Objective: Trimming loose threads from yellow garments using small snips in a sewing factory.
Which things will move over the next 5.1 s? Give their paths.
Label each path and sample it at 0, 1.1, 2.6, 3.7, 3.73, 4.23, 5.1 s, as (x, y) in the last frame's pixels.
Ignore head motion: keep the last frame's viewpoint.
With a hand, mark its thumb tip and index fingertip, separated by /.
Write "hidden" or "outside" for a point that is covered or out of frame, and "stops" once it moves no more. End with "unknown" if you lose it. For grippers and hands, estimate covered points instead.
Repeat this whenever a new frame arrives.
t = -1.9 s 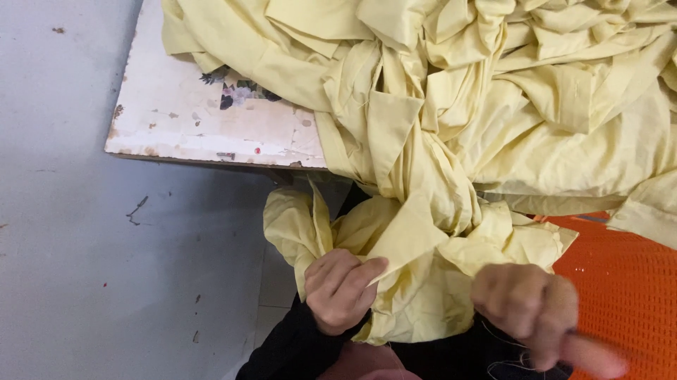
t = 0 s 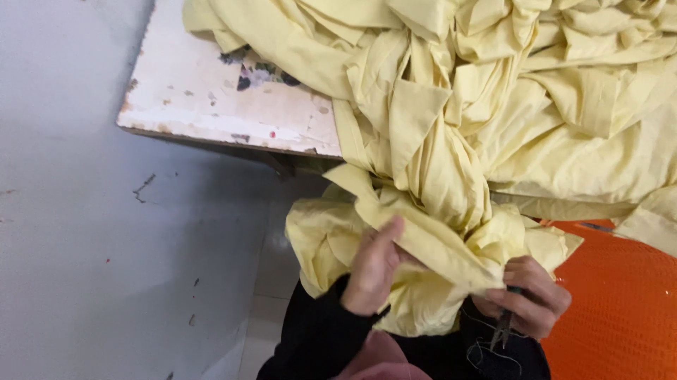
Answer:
yellow button-up shirt: (418, 259) (399, 244) (416, 252) (426, 247) (429, 246) (461, 229) (474, 185)
small black thread snips: (505, 322) (424, 263) (460, 254) (464, 240) (465, 239) (497, 218) (524, 147)
left hand: (400, 222)/(421, 224) (387, 267)/(374, 228) (410, 236)/(378, 262) (422, 226)/(411, 240) (425, 224)/(414, 236) (456, 186)/(447, 201) (456, 119)/(449, 138)
right hand: (483, 289)/(494, 284) (415, 278)/(429, 255) (447, 260)/(471, 240) (447, 246)/(466, 236) (446, 245)/(463, 234) (508, 229)/(514, 216) (491, 133)/(497, 116)

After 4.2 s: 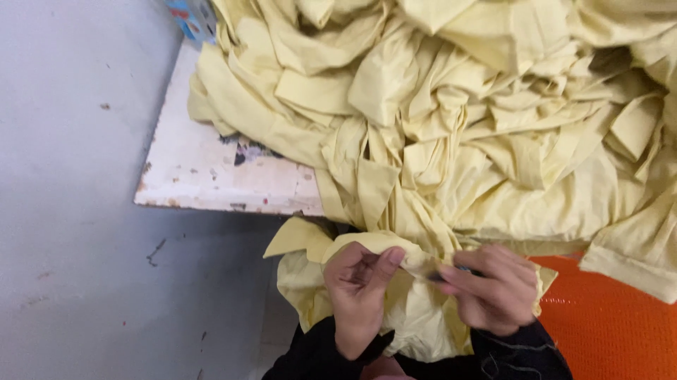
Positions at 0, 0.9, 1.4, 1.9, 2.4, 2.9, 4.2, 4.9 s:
yellow button-up shirt: (407, 287) (418, 248) (425, 242) (399, 244) (392, 252) (386, 251) (418, 265) (416, 254)
small black thread snips: (436, 275) (452, 215) (536, 186) (548, 298) (452, 240) (477, 261) (456, 251) (449, 225)
left hand: (399, 252)/(396, 263) (399, 195)/(397, 209) (421, 198)/(420, 205) (429, 242)/(433, 234) (425, 257)/(434, 245) (419, 255)/(425, 239) (416, 199)/(441, 200) (420, 203)/(426, 227)
right hand: (445, 285)/(448, 273) (428, 204)/(426, 194) (497, 184)/(486, 199) (526, 306)/(498, 288) (448, 249)/(456, 232) (448, 269)/(465, 234) (429, 226)/(435, 217) (434, 243)/(451, 218)

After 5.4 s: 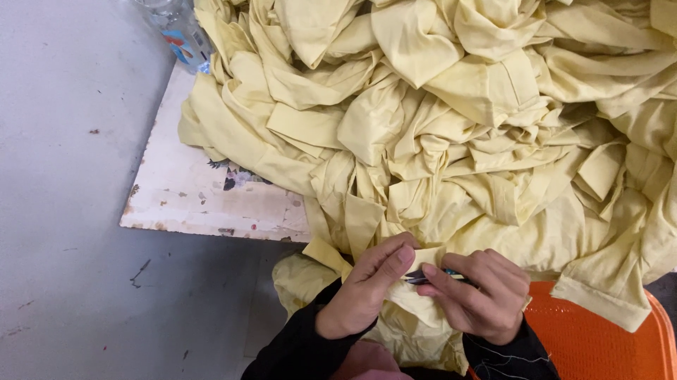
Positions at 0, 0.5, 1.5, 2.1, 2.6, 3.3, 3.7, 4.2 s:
yellow button-up shirt: (404, 301) (407, 309) (402, 320) (401, 320) (403, 316) (406, 314) (410, 308) (405, 295)
small black thread snips: (428, 275) (493, 286) (434, 290) (429, 288) (488, 323) (479, 271) (489, 274) (473, 321)
left hand: (411, 250)/(411, 273) (417, 261)/(422, 279) (412, 259)/(416, 282) (413, 261)/(409, 285) (413, 260)/(409, 284) (421, 259)/(405, 289) (403, 284)/(391, 278) (371, 258)/(356, 263)
right hand: (419, 286)/(425, 267) (482, 286)/(504, 281) (420, 300)/(427, 282) (421, 300)/(426, 279) (471, 329)/(478, 306) (453, 268)/(439, 251) (458, 260)/(464, 256) (488, 274)/(472, 291)

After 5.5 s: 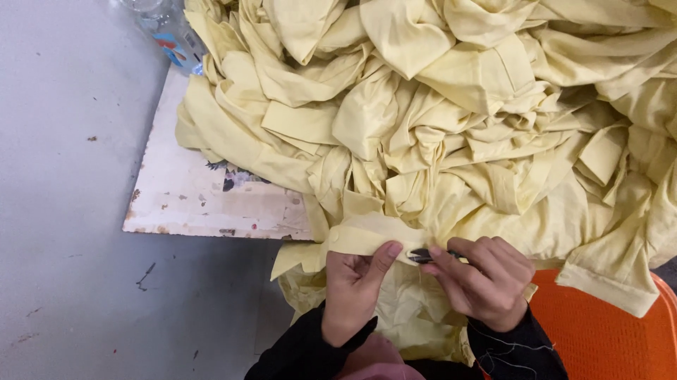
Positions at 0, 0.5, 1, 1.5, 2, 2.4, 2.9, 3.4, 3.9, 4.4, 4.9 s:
yellow button-up shirt: (398, 283) (399, 285) (400, 288) (418, 303) (419, 299) (412, 307) (412, 306) (409, 308) (408, 306) (408, 299) (408, 293)
small black thread snips: (429, 255) (448, 264) (485, 280) (489, 286) (491, 287) (478, 325) (472, 268) (443, 285) (456, 299) (488, 255) (479, 252)
left hand: (397, 246)/(392, 227) (396, 244)/(392, 227) (413, 271)/(403, 254) (424, 275)/(432, 277) (400, 261)/(406, 269) (397, 273)/(396, 282) (396, 279)/(387, 289) (395, 268)/(392, 287) (391, 265)/(389, 282) (392, 246)/(376, 274) (407, 255)/(413, 258)
right hand: (420, 264)/(433, 249) (429, 267)/(447, 246) (449, 269)/(447, 256) (458, 256)/(456, 255) (456, 264)/(454, 256) (431, 304)/(442, 283) (452, 293)/(465, 251) (434, 295)/(441, 279) (436, 301)/(448, 275) (461, 250)/(463, 266) (451, 257)/(474, 217)

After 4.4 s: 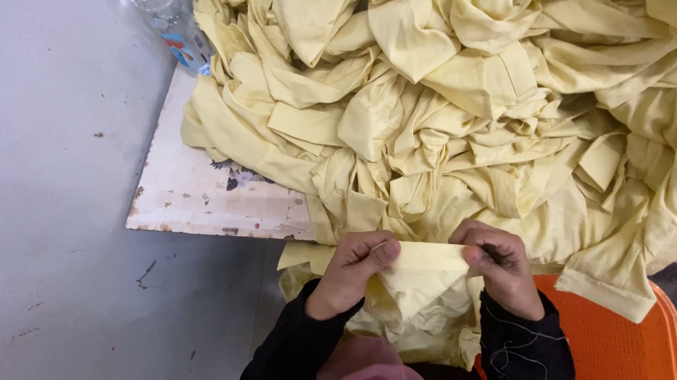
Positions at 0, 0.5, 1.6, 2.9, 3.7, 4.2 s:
yellow button-up shirt: (413, 296) (413, 289) (405, 295) (413, 299) (428, 299) (418, 293)
small black thread snips: (491, 253) (482, 250) (467, 262) (476, 274) (458, 268) (497, 262)
left hand: (398, 242)/(381, 271) (413, 251)/(418, 255) (394, 241)/(385, 238) (429, 254)/(421, 262) (420, 275)/(407, 290) (426, 234)/(423, 235)
right hand: (464, 248)/(466, 264) (455, 254)/(478, 216) (434, 270)/(436, 265) (452, 268)/(473, 253) (450, 277)/(450, 253) (457, 253)/(457, 253)

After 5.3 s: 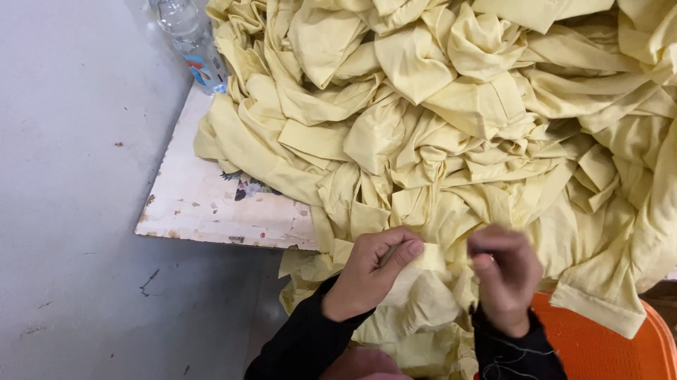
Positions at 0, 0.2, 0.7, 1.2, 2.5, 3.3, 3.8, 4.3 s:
yellow button-up shirt: (407, 298) (404, 297) (401, 276) (400, 282) (394, 294) (416, 288) (422, 280) (405, 286)
small black thread snips: (495, 260) (449, 259) (483, 268) (463, 298) (442, 265) (485, 242) (516, 256) (461, 285)
left hand: (422, 246)/(426, 258) (416, 236)/(419, 248) (362, 208)/(351, 196) (428, 276)/(439, 283) (389, 244)/(387, 288) (404, 230)/(398, 258) (397, 214)/(399, 211) (411, 241)/(396, 255)
right hand: (467, 257)/(466, 242) (427, 276)/(426, 251) (476, 239)/(482, 246) (446, 281)/(459, 271) (422, 267)/(434, 241) (450, 244)/(445, 230) (475, 242)/(481, 231) (437, 273)/(441, 255)

